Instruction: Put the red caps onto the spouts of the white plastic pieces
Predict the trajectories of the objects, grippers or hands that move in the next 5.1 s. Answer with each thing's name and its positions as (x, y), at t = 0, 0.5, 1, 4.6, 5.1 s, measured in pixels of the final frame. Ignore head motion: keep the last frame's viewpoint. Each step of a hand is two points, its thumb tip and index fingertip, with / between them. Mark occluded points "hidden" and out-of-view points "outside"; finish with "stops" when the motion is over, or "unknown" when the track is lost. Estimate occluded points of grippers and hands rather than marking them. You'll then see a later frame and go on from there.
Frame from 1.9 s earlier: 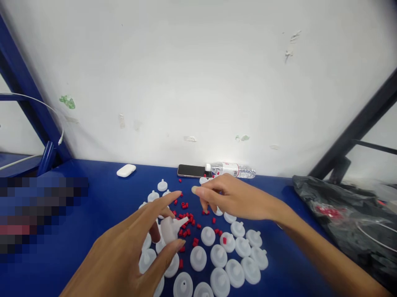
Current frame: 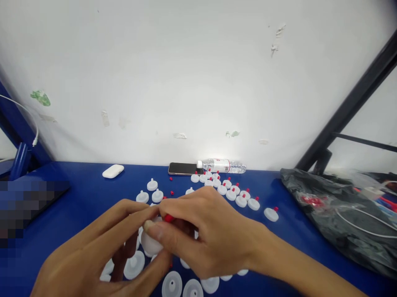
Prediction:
white plastic spout piece: hidden hidden (150, 227) hidden (180, 194)
white plastic spout piece: hidden hidden hidden (172, 200) (172, 192)
right hand: (153, 230)/(187, 237) (197, 171)/(221, 185) (173, 201)/(199, 216) (172, 193)/(184, 203) (180, 188)/(185, 189)

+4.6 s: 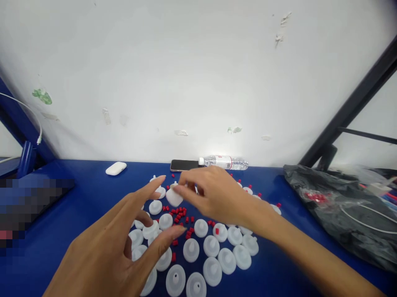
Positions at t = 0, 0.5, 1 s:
right hand: (174, 189)/(186, 199) (181, 184)/(186, 185) (191, 170)/(191, 169)

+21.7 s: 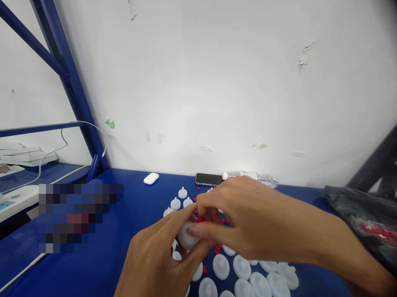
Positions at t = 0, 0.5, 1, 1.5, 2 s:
white plastic spout piece: (188, 235) (186, 234) (184, 233) (198, 189) (201, 191)
right hand: (195, 231)/(215, 237) (206, 228)/(219, 248) (222, 202)/(227, 204) (206, 187)/(204, 191) (199, 188)/(202, 187)

